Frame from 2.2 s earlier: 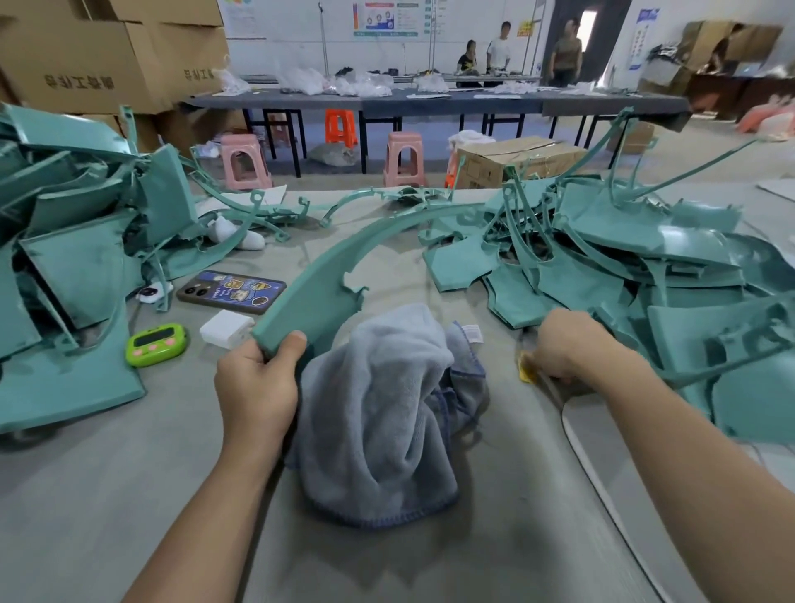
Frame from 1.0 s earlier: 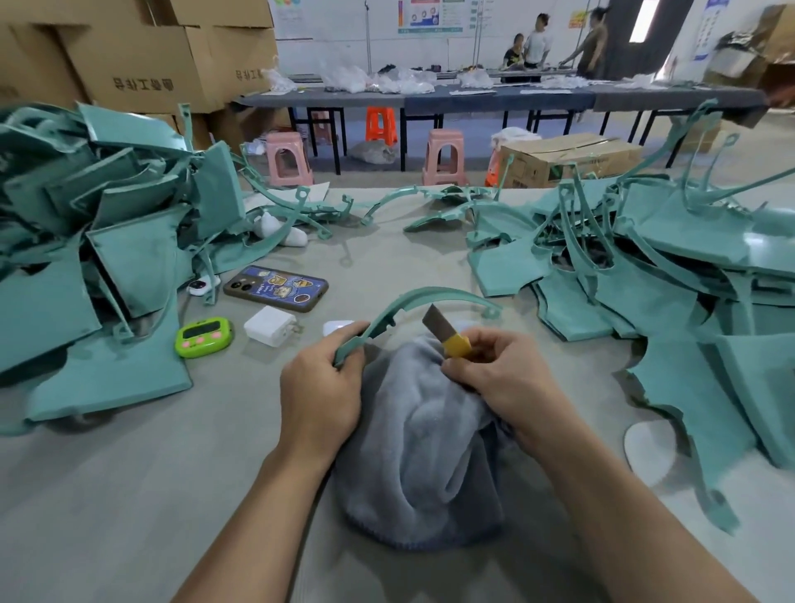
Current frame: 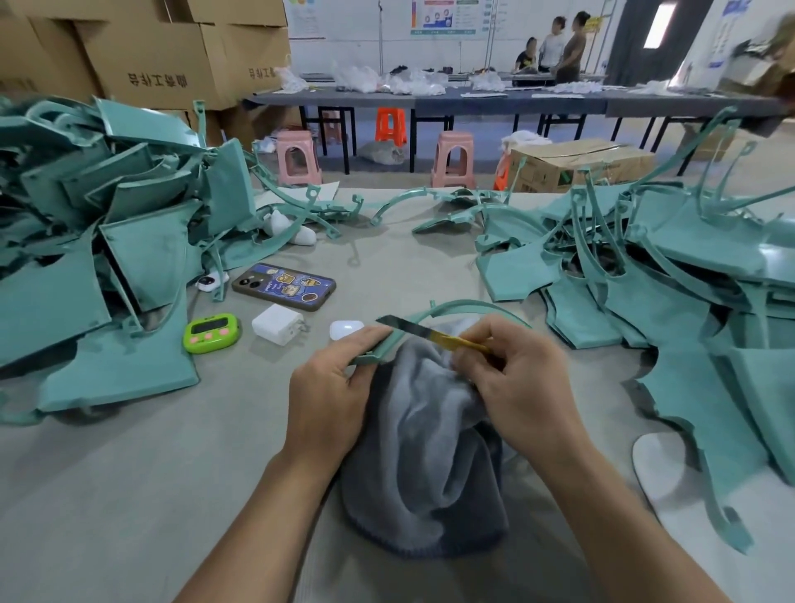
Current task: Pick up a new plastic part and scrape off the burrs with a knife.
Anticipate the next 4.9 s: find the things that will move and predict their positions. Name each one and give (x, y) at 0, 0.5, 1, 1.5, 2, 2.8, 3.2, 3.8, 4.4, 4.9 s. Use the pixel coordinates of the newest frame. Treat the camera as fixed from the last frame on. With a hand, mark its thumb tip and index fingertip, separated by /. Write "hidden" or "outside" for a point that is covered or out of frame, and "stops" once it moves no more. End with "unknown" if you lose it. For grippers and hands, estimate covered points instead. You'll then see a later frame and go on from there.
teal plastic part with curved arm: (395, 338) (395, 335) (407, 328) (393, 322) (402, 342) (401, 334) (395, 332) (360, 345) (381, 377) (382, 380)
yellow utility knife: (450, 341) (517, 323) (552, 331) (558, 320) (436, 353) (500, 326) (523, 332) (498, 312) (500, 322) (537, 308)
left hand: (370, 357)/(386, 330) (374, 356)/(386, 328) (376, 351)/(380, 328) (364, 346)/(362, 351) (375, 358)/(394, 326) (369, 360)/(391, 331) (372, 351)/(392, 328) (332, 337)/(336, 333) (357, 357)/(363, 360) (359, 359)/(365, 364)
right hand: (456, 352)/(459, 357) (526, 328)/(525, 355) (559, 343)/(552, 362) (555, 336)/(545, 351) (444, 362)/(462, 391) (509, 339)/(502, 360) (527, 340)/(521, 367) (506, 322)/(498, 340) (511, 330)/(513, 357) (550, 317)/(547, 345)

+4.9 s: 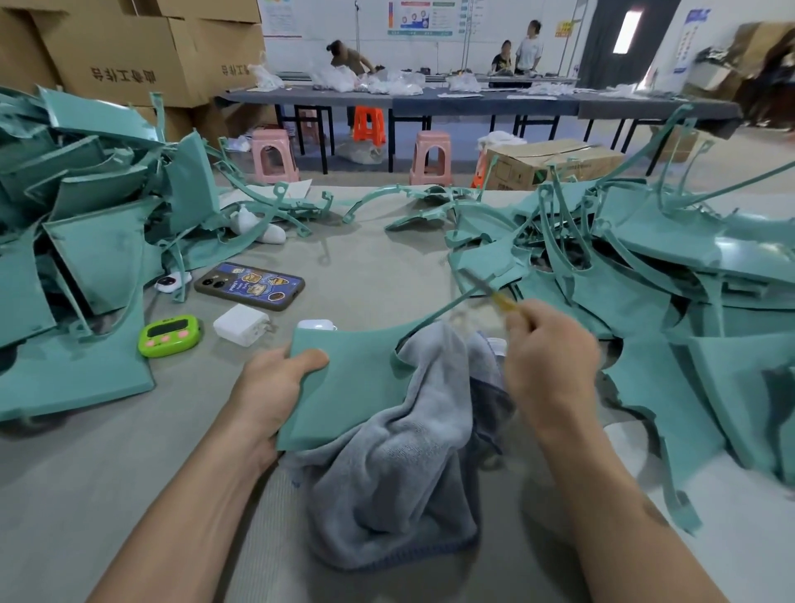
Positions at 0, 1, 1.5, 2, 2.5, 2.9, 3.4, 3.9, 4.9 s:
teal plastic part with curved arm: (348, 379) (302, 329) (343, 370) (335, 374) (333, 371) (329, 365) (328, 361) (327, 349) (352, 343)
yellow utility knife: (503, 302) (489, 287) (420, 341) (435, 362) (430, 338) (411, 352) (411, 381) (377, 388) (405, 333)
grey-blue cloth: (400, 460) (488, 380) (528, 374) stops
left hand: (324, 359)/(330, 363) (267, 320)/(271, 307) (318, 348)/(333, 347) (314, 352)/(334, 350) (309, 350)/(323, 347) (304, 347)/(316, 345) (303, 346)/(315, 346) (303, 348)/(316, 348) (338, 344)/(342, 330)
right hand: (516, 311)/(513, 340) (494, 302)/(479, 313) (429, 343)/(418, 327) (439, 362)/(428, 357) (440, 347)/(427, 337) (422, 360)/(410, 352) (421, 379)/(404, 379) (385, 389)/(375, 387) (402, 352)/(386, 352)

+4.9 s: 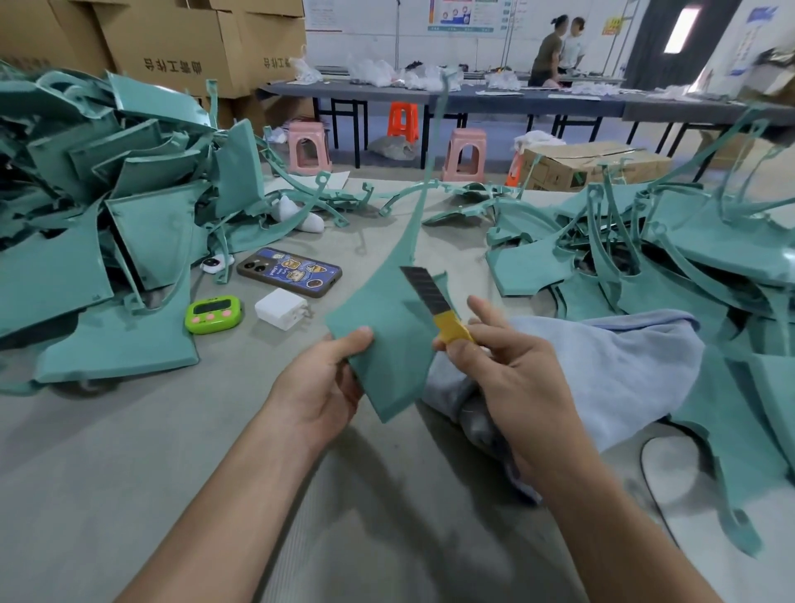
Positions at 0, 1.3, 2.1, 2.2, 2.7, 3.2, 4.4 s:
teal plastic part with curved arm: (391, 333) (377, 329) (404, 329) (411, 333) (388, 292) (401, 308) (433, 342)
yellow utility knife: (450, 326) (443, 342) (464, 325) (476, 322) (544, 291) (487, 324) (528, 304)
left hand: (378, 333)/(383, 319) (355, 333)/(357, 336) (375, 328)/(380, 315) (389, 347)/(363, 290) (366, 318)/(357, 322) (375, 324)/(368, 332) (399, 349)/(410, 337)
right hand: (445, 345)/(431, 343) (447, 358)/(441, 380) (453, 349)/(440, 364) (466, 344)/(456, 354) (528, 312)/(511, 315) (486, 335)/(486, 371) (517, 329)/(503, 342)

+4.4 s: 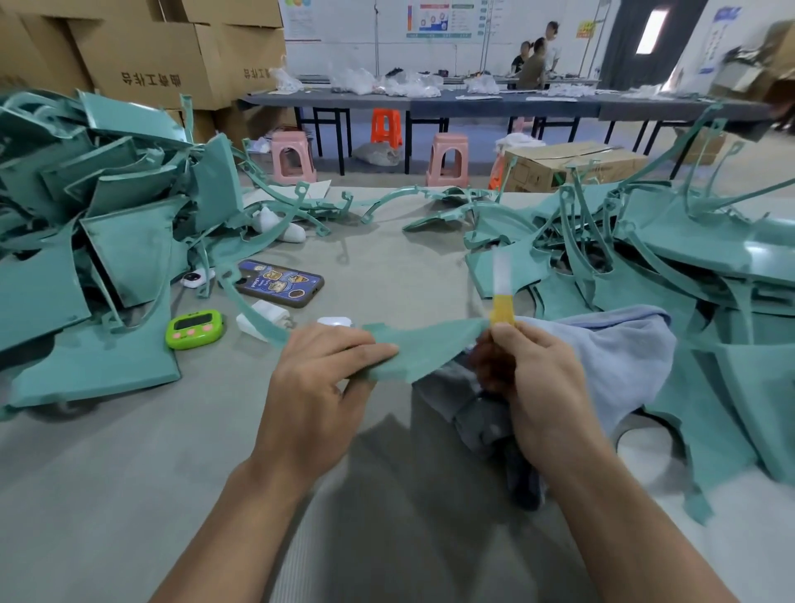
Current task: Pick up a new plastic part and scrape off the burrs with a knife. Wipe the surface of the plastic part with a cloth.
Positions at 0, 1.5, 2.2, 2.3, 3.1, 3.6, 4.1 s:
teal plastic part with curved arm: (410, 348) (399, 335) (341, 348) (336, 346) (378, 305) (349, 326) (377, 338)
yellow utility knife: (502, 307) (408, 360) (449, 323) (450, 324) (462, 337) stops
grey-blue cloth: (590, 373) (590, 373) (590, 373) (558, 366) (484, 390) (482, 385) (497, 358)
left hand: (377, 356)/(387, 344) (387, 385)/(400, 347) (319, 344)/(316, 334) (311, 338)/(313, 325) (350, 340)/(379, 340) (345, 327)/(362, 355) (356, 349)/(374, 358)
right hand: (492, 331)/(478, 345) (419, 366)/(434, 397) (442, 322)/(465, 278) (436, 348)/(470, 284) (377, 358)/(379, 353) (390, 306)/(392, 317) (523, 271)/(514, 280)

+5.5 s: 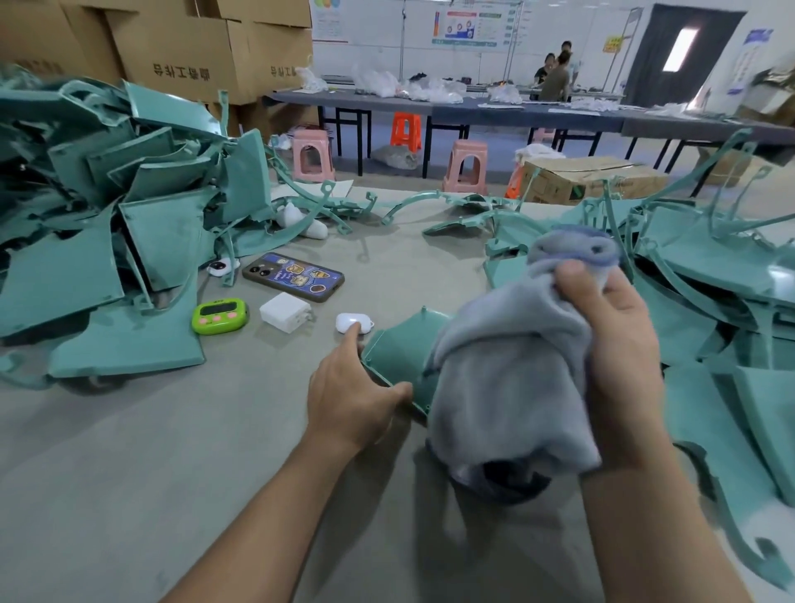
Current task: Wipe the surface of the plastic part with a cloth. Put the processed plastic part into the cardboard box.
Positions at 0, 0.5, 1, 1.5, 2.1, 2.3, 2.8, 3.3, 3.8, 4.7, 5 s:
teal plastic part with curved arm: (404, 352) (449, 319) (427, 327) (417, 338) (355, 327) (392, 316) (430, 380) (425, 380) (465, 352) (569, 366) (779, 449)
grey-blue cloth: (515, 373) (517, 398) (510, 410) (518, 418) (604, 408) stops
left hand: (411, 383)/(367, 329) (389, 347)/(416, 355) (369, 333)/(406, 355) (374, 342)/(396, 353) (299, 315)/(304, 306) (366, 319)/(384, 295) (413, 357)/(388, 319) (392, 362)/(412, 341) (373, 325)/(398, 315) (519, 310)/(548, 270) (699, 378)/(717, 342)
right hand: (537, 267)/(542, 265) (398, 388)/(391, 333) (405, 360)/(393, 377) (424, 407)/(414, 405) (487, 373)/(497, 323) (424, 343)/(412, 351) (442, 387)/(429, 383) (449, 380)/(442, 377) (487, 358)/(475, 342) (615, 358)/(587, 354) outside/(763, 426)

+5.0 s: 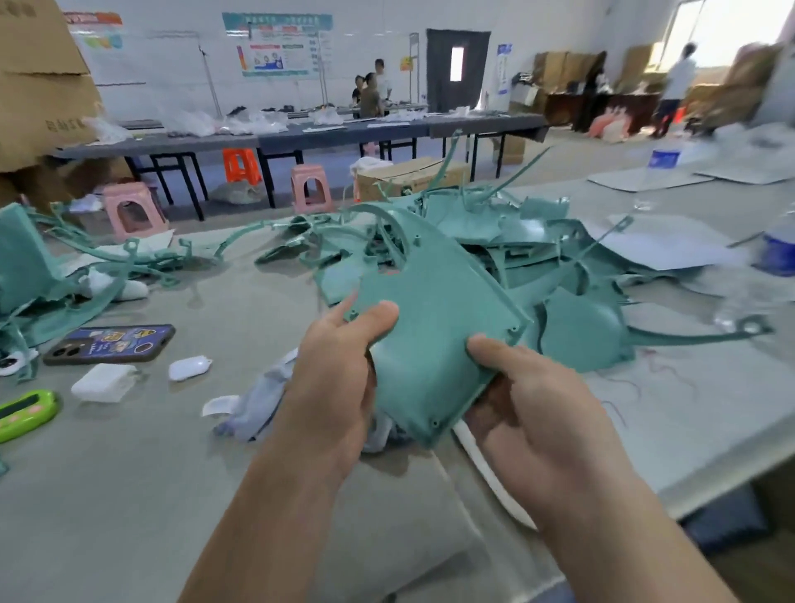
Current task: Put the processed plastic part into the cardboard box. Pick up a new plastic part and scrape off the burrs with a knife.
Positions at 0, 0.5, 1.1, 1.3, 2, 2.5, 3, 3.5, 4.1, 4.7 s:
teal plastic part with curved arm: (435, 336) outside outside outside outside hidden hidden hidden hidden hidden
grey-blue cloth: (280, 398) (280, 398) (280, 398) (280, 398) (280, 398) (280, 398) (280, 398) (360, 370) (364, 376) (383, 343)
teal plastic part with curved arm: (482, 345) (482, 345) (482, 345) (482, 345) (482, 345) (482, 345) (482, 345) (482, 345) (395, 219) (157, 339)
left hand: (393, 309)/(408, 284) outside outside outside outside (462, 351)/(470, 354) (267, 377)/(266, 353) (343, 399)/(343, 372) (324, 409)/(322, 401) (177, 359)/(178, 349)
right hand: (459, 345)/(446, 326) outside outside outside outside (462, 356)/(440, 357) (356, 320)/(361, 325) (403, 318)/(399, 327) (445, 155)/(430, 138) (301, 373)/(288, 379)

